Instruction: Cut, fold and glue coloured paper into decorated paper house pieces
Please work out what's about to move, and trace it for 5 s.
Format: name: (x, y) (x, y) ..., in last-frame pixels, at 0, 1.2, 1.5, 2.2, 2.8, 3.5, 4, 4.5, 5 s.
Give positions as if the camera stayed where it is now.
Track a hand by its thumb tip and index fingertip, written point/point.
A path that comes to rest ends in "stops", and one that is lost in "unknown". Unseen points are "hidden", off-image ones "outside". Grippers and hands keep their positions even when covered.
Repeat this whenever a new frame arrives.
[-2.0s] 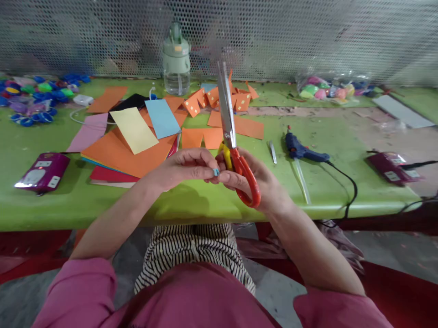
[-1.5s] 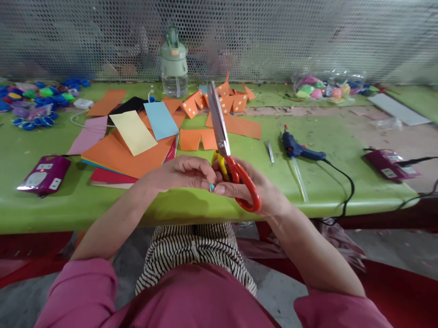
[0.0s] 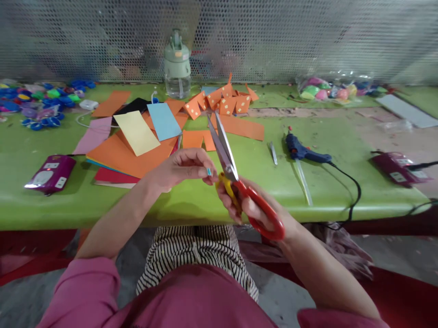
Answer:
red and yellow scissors: (234, 179) (241, 203) (241, 203) (242, 204) (242, 204) (244, 206) (243, 207) (243, 207) (240, 192)
tiny blue paper piece: (209, 172) (202, 152) (203, 152) (203, 153) (204, 155) (207, 157) (205, 155) (206, 157) (211, 155)
left hand: (210, 171)/(210, 173) (203, 152)/(198, 154) (202, 152)/(197, 154) (203, 154)/(198, 156) (204, 155)/(198, 157) (206, 157)/(202, 158) (206, 154)/(202, 157) (207, 157)/(202, 159) (214, 158)/(209, 158)
right hand: (244, 202)/(223, 194) (264, 230)/(228, 214) unknown

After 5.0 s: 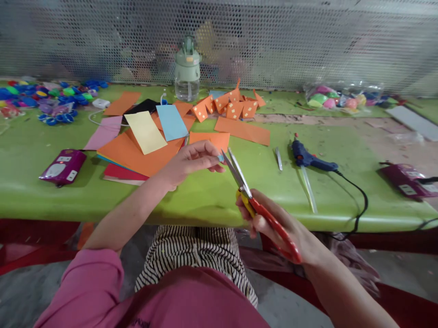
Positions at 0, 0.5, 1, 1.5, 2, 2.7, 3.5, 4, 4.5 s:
red and yellow scissors: (248, 196) (260, 171) (264, 168) stops
blue hot glue gun: (307, 159) (307, 159) (307, 159) (307, 159) (307, 159) (307, 159) (325, 129) (227, 145) (221, 148)
left hand: (224, 160)/(218, 160) (221, 152)/(217, 154) (225, 165)/(222, 166) (161, 140)/(162, 143) (165, 140)/(166, 143) (170, 147)/(167, 150) (185, 139)/(186, 133) (197, 142)/(197, 135) (195, 143)/(198, 135)
right hand: (251, 218)/(245, 211) (257, 179)/(264, 172) (226, 165)/(225, 166) (203, 158)/(203, 163) (177, 148)/(179, 153) (264, 147)/(265, 152) (299, 143)/(291, 144) (219, 153)/(220, 156) (215, 155)/(219, 163)

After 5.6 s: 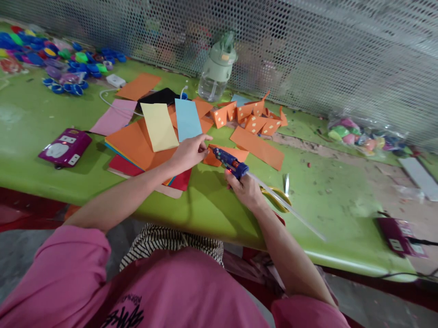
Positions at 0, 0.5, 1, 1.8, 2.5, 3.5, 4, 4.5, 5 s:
blue hot glue gun: (231, 164) (232, 164) (252, 163) (287, 181) (314, 196) stops
left hand: (206, 151)/(212, 141) (206, 151)/(212, 141) (206, 151)/(210, 140) (181, 150)/(181, 150) (180, 145)/(181, 148) (195, 148)/(196, 150) (209, 151)/(208, 151) (206, 146)/(207, 146) (207, 151)/(212, 144)
right hand: (225, 170)/(228, 182) (225, 171)/(226, 182) (241, 171)/(241, 169) unknown

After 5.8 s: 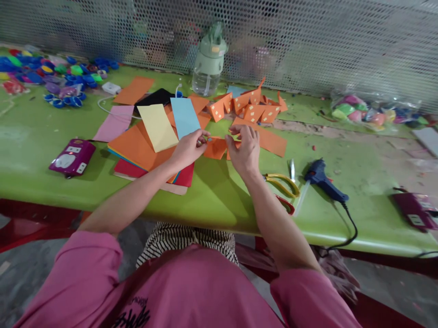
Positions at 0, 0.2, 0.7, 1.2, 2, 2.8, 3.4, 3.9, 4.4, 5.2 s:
left hand: (204, 145)/(210, 137) (200, 137)/(206, 132) (207, 147)/(203, 147) (205, 148)/(205, 150) (205, 147)/(204, 149) (201, 142)/(208, 139) (208, 147)/(208, 144) (206, 147)/(207, 145) (207, 145)/(204, 147) (187, 121)/(185, 129)
right hand: (227, 136)/(228, 132) (231, 136)/(230, 131) (213, 137)/(213, 138) (211, 139)/(213, 141) (219, 138)/(217, 135) (232, 131)/(226, 139) (214, 147)/(209, 144) (217, 140)/(215, 136) (225, 138)/(225, 138) (221, 142)/(216, 142)

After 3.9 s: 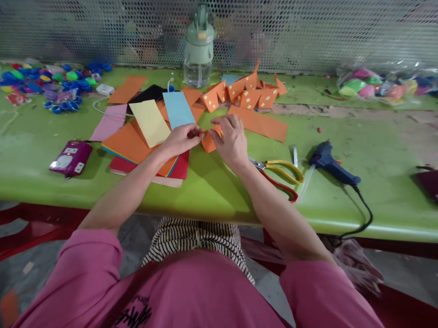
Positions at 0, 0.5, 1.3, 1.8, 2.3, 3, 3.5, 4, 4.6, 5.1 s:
blue hot glue gun: (329, 162) (329, 162) (329, 162) (329, 162) (329, 162) (329, 162) (329, 162) (329, 162) (327, 160) (362, 152)
folded plain orange paper with notch: (214, 138) (214, 140) (207, 136) (219, 132) (229, 144) (229, 144) (229, 144) (229, 144) (253, 164) (244, 175)
tiny blue paper piece: (203, 135) (200, 134) (194, 132) (205, 123) (209, 131) hidden hidden hidden hidden (208, 156)
tiny blue paper piece: hidden hidden (179, 149) (179, 149) (179, 149) (178, 148) (189, 143) (178, 151) stops
left hand: (200, 138)/(202, 136) (201, 136)/(198, 139) (178, 113)/(177, 121) (174, 143)/(175, 145) (175, 141)/(171, 148) (175, 148)/(175, 148) (185, 145)/(185, 144) (174, 145)/(173, 143) (240, 172)/(237, 169) (210, 165)/(214, 157)
right hand: (210, 130)/(209, 126) (219, 127)/(219, 127) (214, 132)/(210, 132) (225, 131)/(217, 109) (228, 124)/(224, 112) (205, 137)/(197, 135) (188, 147)/(191, 148) (309, 161)/(306, 160) (320, 165)/(315, 147) (342, 159)/(338, 156)

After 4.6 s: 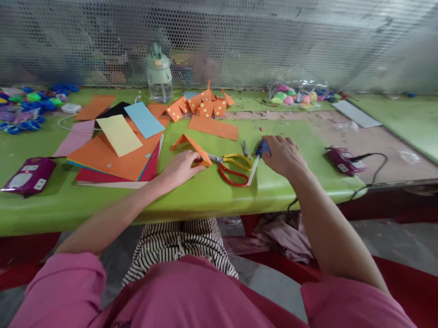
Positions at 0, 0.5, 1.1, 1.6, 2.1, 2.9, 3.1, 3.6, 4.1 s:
blue hot glue gun: (264, 149) (279, 139) (196, 171) stops
folded plain orange paper with notch: (194, 150) (185, 157) (175, 155) stops
left hand: (202, 166)/(200, 164) (175, 162)/(179, 156) (178, 165)/(182, 153) (178, 165)/(186, 150) stops
right hand: (261, 153)/(257, 141) (272, 146)/(270, 145) (201, 180)/(203, 181) stops

